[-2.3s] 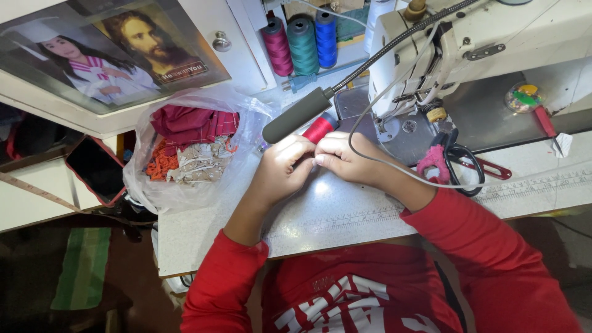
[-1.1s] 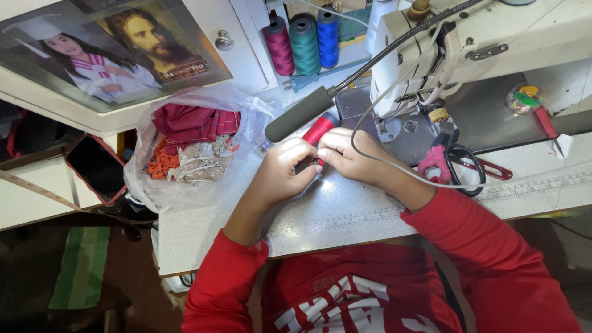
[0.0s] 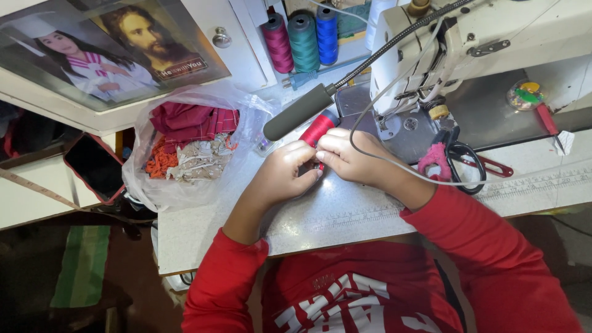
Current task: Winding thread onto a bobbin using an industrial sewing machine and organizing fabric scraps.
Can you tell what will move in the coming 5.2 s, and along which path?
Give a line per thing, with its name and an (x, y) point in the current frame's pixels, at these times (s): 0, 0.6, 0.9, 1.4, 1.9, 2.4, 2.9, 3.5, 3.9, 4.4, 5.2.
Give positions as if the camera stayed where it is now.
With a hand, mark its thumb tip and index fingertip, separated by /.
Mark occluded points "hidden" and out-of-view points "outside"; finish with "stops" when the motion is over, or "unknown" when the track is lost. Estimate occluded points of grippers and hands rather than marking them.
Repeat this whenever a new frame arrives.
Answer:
metal bobbin with red thread: (320, 166) (321, 166) (319, 162) (307, 141) (315, 148) (304, 136) (314, 148) (316, 149) (315, 152) hidden hidden
left hand: (318, 173)/(317, 162) (319, 171)/(318, 163) (320, 167)/(320, 158) (309, 146)/(303, 133) (319, 150)/(318, 141) (304, 141)/(300, 134) (318, 151)/(315, 143) (317, 152)/(317, 146) (316, 154)/(317, 150) (319, 157)/(319, 152) (317, 159)/(316, 155)
right hand: (316, 153)/(324, 158) (319, 151)/(324, 157) (320, 146)/(326, 155) (313, 149)/(322, 159) (320, 140)/(328, 152) (315, 154)/(320, 161) (317, 145)/(322, 154) (318, 143)/(325, 152) (317, 147)/(324, 153) (317, 153)/(328, 155) (318, 155)/(326, 156)

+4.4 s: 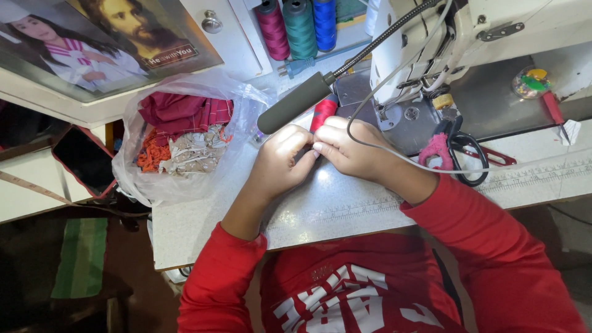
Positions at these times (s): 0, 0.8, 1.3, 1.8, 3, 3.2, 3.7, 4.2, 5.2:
red thread spool: (322, 116) (322, 116) (322, 116) (322, 116) (316, 131) (316, 130) (320, 125) stops
left hand: (316, 149)/(316, 143) (315, 151)/(314, 147) (314, 151)/(313, 149) (312, 152)/(312, 146) (306, 157)/(307, 140) (302, 157)/(306, 142) (268, 134)/(278, 122) (265, 127)/(280, 121) (265, 120)/(274, 112)
right hand: (314, 144)/(325, 147) (315, 146)/(324, 148) (314, 146)/(324, 148) (320, 144)/(324, 143) (333, 114)/(320, 120) (334, 112)/(319, 116) (297, 187)/(301, 179) (297, 218)/(299, 216) (293, 210)/(296, 213)

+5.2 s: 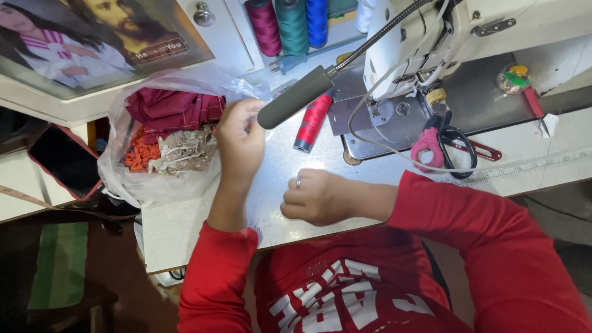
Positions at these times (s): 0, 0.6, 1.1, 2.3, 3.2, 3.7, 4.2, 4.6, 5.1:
metal bobbin with red thread: hidden hidden hidden (256, 100) (133, 91) (296, 125) (247, 105) (236, 104) (189, 104)
red thread snips: (477, 149) (477, 149) (477, 149) (477, 149) (477, 149) (477, 149) (482, 159) (523, 161) (366, 200)
left hand: (257, 114)/(266, 107) (288, 129)/(292, 113) (287, 131)/(283, 114) (256, 105)/(252, 95) (128, 100)/(121, 89) (299, 124)/(297, 120) (250, 111)/(243, 99) (233, 113)/(232, 102) (184, 120)/(186, 96)
right hand: (287, 204)/(290, 208) (310, 109)/(301, 91) (324, 91)/(320, 96) (294, 138)/(289, 142) (341, 143)/(336, 128) (370, 228)/(365, 216) (498, 171)/(488, 145) (552, 183)/(538, 149) (360, 200)/(375, 197)

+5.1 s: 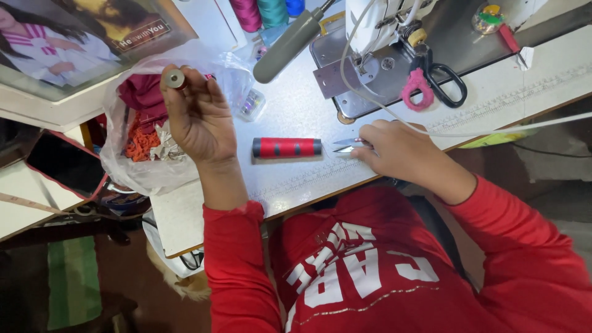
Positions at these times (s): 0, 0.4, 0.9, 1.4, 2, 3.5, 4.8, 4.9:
red thread spool: (287, 148) (287, 148) (287, 148) (300, 69) hidden outside stops
metal bobbin with red thread: (174, 79) (173, 82) (133, 93) (160, 78) (223, 67) (248, 72) (265, 95) (266, 97)
red thread snips: (359, 145) (350, 147) (353, 138) (356, 129) stops
left hand: (171, 95)/(169, 70) (170, 99)/(166, 73) (133, 112)/(126, 82) (157, 94)/(152, 73) (223, 73)/(219, 61) (249, 77)/(242, 63) (248, 92)/(254, 85) (263, 101)/(265, 98)
right hand: (354, 151)/(368, 148) (346, 147)/(362, 150) (333, 147)/(335, 124) (312, 79)/(310, 54) outside (253, 72)/(245, 47) (271, 108)/(271, 108) (268, 92)/(268, 96)

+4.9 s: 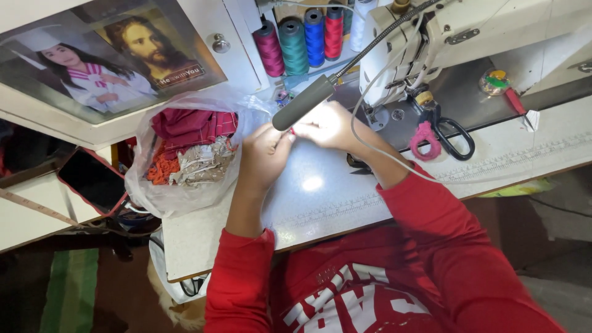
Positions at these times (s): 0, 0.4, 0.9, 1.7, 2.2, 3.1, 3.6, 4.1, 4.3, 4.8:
metal bobbin with red thread: (291, 132) (292, 132) (302, 139) (355, 133) (386, 130) (459, 101) hidden hidden hidden hidden
pink and black handled scissors: (435, 128) (435, 128) (435, 128) (435, 128) (435, 128) (429, 123) (434, 116) (434, 111) stops
left hand: (289, 136)/(291, 134) (287, 136)/(291, 132) (301, 143)/(304, 137) (294, 131)/(288, 134) (286, 132)/(291, 126) (319, 151)/(319, 139) (274, 154)/(262, 126) (287, 144)/(289, 135) (272, 141)/(269, 130) (286, 147)/(276, 131)
right hand: (293, 128)/(293, 132) (296, 134)/(297, 134) (299, 125)/(303, 125) (294, 121)/(297, 118) (386, 134)/(380, 128) (454, 100)/(457, 94) (445, 106)/(440, 107) (316, 143)/(309, 141) (289, 121)/(287, 117) (296, 126)/(289, 122)

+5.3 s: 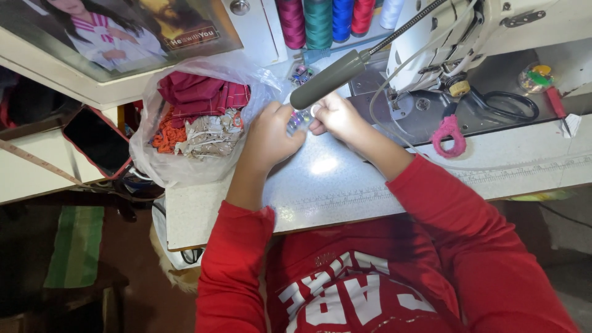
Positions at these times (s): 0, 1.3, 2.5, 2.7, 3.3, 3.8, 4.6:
small clear plastic bobbin box: (299, 120) (305, 125) (310, 120) (310, 120) (305, 128) (312, 122) (286, 95)
left hand: (300, 134)/(293, 116) (318, 136)/(309, 104) (307, 143)/(294, 81) (308, 142)/(294, 78) (312, 143)/(301, 80) (279, 135)/(293, 83) (274, 94)/(271, 74)
right hand: (312, 105)/(307, 109) (308, 111)/(293, 115) (315, 103)/(311, 101) (310, 106)/(309, 103) (303, 126)/(299, 130) (313, 101)/(313, 110) (294, 130)/(288, 101)

